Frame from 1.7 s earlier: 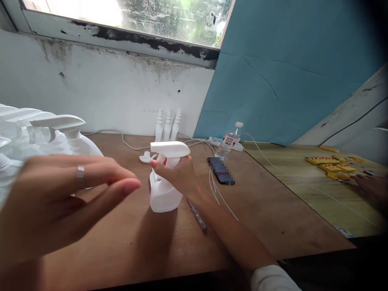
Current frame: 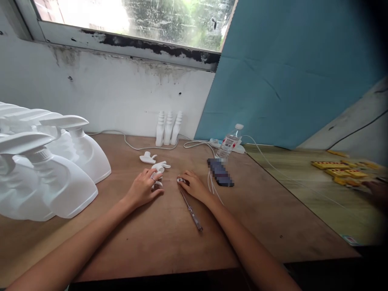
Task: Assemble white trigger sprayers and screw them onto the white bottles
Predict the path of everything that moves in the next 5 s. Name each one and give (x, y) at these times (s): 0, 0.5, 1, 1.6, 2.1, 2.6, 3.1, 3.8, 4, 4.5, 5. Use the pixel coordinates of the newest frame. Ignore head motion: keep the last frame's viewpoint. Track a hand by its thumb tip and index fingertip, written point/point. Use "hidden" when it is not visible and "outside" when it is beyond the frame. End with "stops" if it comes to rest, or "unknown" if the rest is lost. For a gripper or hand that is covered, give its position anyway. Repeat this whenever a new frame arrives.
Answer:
white trigger sprayer head: (158, 183) (160, 187) (159, 192) (159, 192) (159, 192) (160, 192) (160, 192) (160, 191) (159, 192) (157, 192) (155, 191)
thin white dip tube: hidden hidden hidden hidden hidden (213, 195) (199, 163) (178, 155) (170, 155) (173, 158) (163, 160)
small white ring gasket: (179, 180) (170, 180) (161, 189) hidden hidden hidden hidden hidden hidden hidden hidden
left hand: (161, 188)/(162, 176) (153, 190)/(156, 190) (156, 195)/(159, 190) (159, 196)/(167, 192) (159, 197)/(159, 187) (160, 197)/(162, 184) (160, 197)/(163, 189) stops
right hand: (180, 181)/(177, 180) (172, 183)/(171, 177) (165, 192)/(163, 188) (165, 194)/(161, 193) (163, 197)/(157, 190) (204, 181)/(208, 182) (203, 169)/(206, 175) (163, 184)/(164, 187) (162, 186)/(163, 190) (162, 184)/(164, 190) (160, 185)/(160, 189)

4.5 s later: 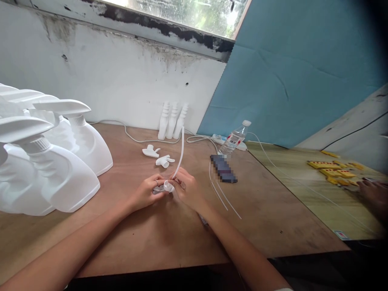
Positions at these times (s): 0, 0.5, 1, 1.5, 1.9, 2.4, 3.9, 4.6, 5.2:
white trigger sprayer head: (164, 188) (161, 187) (160, 184) (142, 165) (134, 159) (137, 160) (162, 134) (170, 138) (170, 143)
white plastic bottle: (164, 121) (164, 121) (164, 121) (159, 120) (216, 186) (247, 245) (159, 181) (160, 177) (159, 182)
thin white dip tube: (182, 154) (171, 155) (168, 154) (137, 163) (168, 159) (172, 171) hidden hidden hidden
left hand: (167, 193)/(171, 186) (167, 192)/(171, 185) (163, 187)/(165, 182) (150, 168)/(148, 163) (139, 163)/(140, 152) (139, 165)/(142, 154) (168, 140)/(171, 127) (169, 138)/(177, 131) (170, 141)/(178, 135)
right hand: (170, 180)/(171, 186) (168, 182)/(168, 185) (165, 144)/(165, 147) (159, 125)/(164, 128) (224, 177)/(214, 165) (256, 231)/(234, 215) (161, 173)/(164, 154) (170, 151)/(158, 151) (157, 153)/(159, 146)

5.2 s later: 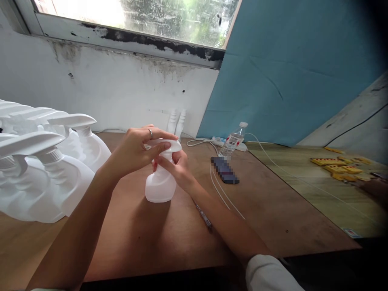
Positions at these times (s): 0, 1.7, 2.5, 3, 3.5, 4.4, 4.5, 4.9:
white trigger sprayer head: (167, 147) (174, 142) (158, 144) (109, 130) (98, 128) stops
white trigger sprayer head: (162, 165) (162, 165) (162, 165) (162, 165) (162, 165) (172, 182) (170, 182) (168, 183)
white plastic bottle: (161, 183) (167, 180) (155, 183) (119, 172) (115, 165) stops
small white ring gasket: (186, 180) (186, 180) (186, 180) (186, 180) (186, 180) (176, 177) (171, 179) hidden
left hand: (169, 145)/(176, 140) (122, 122)/(128, 115) (149, 142)/(144, 148) (96, 117)/(94, 108) (160, 153)/(158, 156) (172, 186)/(172, 175) (172, 186)/(171, 176) (172, 187)/(172, 181)
right hand: (157, 157)/(159, 151) (158, 150)/(164, 156) (141, 156)/(149, 159) (99, 148)/(110, 136) unknown

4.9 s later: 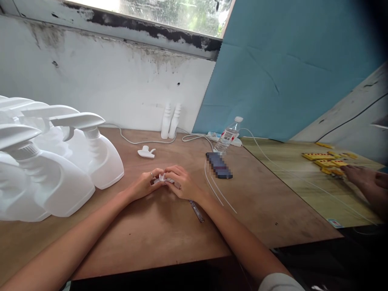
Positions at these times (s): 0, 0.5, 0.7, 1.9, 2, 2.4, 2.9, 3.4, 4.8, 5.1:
white trigger sprayer head: (161, 179) (160, 179) (160, 179) (164, 179) (165, 180) (165, 179) (163, 179) (159, 181) (216, 148) (247, 145)
white plastic bottle: (166, 122) (166, 122) (166, 122) (166, 122) (166, 122) (166, 122) (166, 122) (166, 122) (166, 120) (166, 132)
thin white dip tube: (210, 185) (210, 185) (210, 185) (198, 162) (198, 144) (172, 152) (180, 146) (175, 148) (184, 141) (209, 141)
left hand: (165, 183)/(165, 177) (163, 183)/(164, 180) (163, 183)/(163, 181) (161, 184)/(160, 182) (162, 185)/(162, 179) (162, 185)/(165, 176) (162, 184)/(167, 175) (163, 183)/(166, 176) (167, 129)/(162, 128) (155, 141)/(155, 132)
right hand: (168, 182)/(163, 179) (168, 181)/(162, 179) (169, 180)/(162, 180) (198, 168)/(199, 172) (195, 156)/(195, 158) (176, 170)/(177, 172) (164, 172)/(166, 175) (163, 176)/(166, 178) (212, 149)/(215, 148) (238, 144)/(244, 142)

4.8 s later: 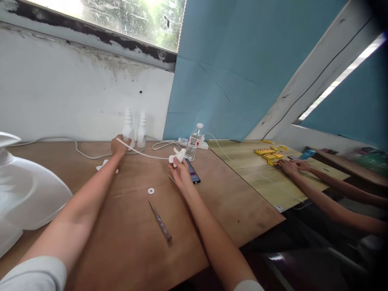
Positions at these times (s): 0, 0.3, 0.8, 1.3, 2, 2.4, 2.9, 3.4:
white trigger sprayer head: (178, 157) (204, 151) (204, 153) (203, 154) (138, 141) (101, 143) (101, 146) (103, 147)
white plastic bottle: (128, 131) (123, 145) (109, 150) (110, 151) (82, 197) (22, 211) (26, 209) (30, 214)
thin white dip tube: (142, 154) (170, 150) (169, 153) (169, 154) hidden hidden hidden hidden
left hand: (131, 140)/(126, 139) (114, 156)/(114, 145) (105, 158)/(107, 144) (104, 158)/(108, 144) (106, 191)/(110, 183) (95, 152)/(102, 135) (97, 145)/(104, 139) (101, 145)/(106, 140)
right hand: (174, 158)/(178, 156) (197, 152)/(203, 148) (197, 154)/(204, 151) (196, 153)/(202, 151) (135, 152)/(144, 138) (102, 155)/(113, 149) (103, 159)/(102, 156) (93, 160)/(103, 152)

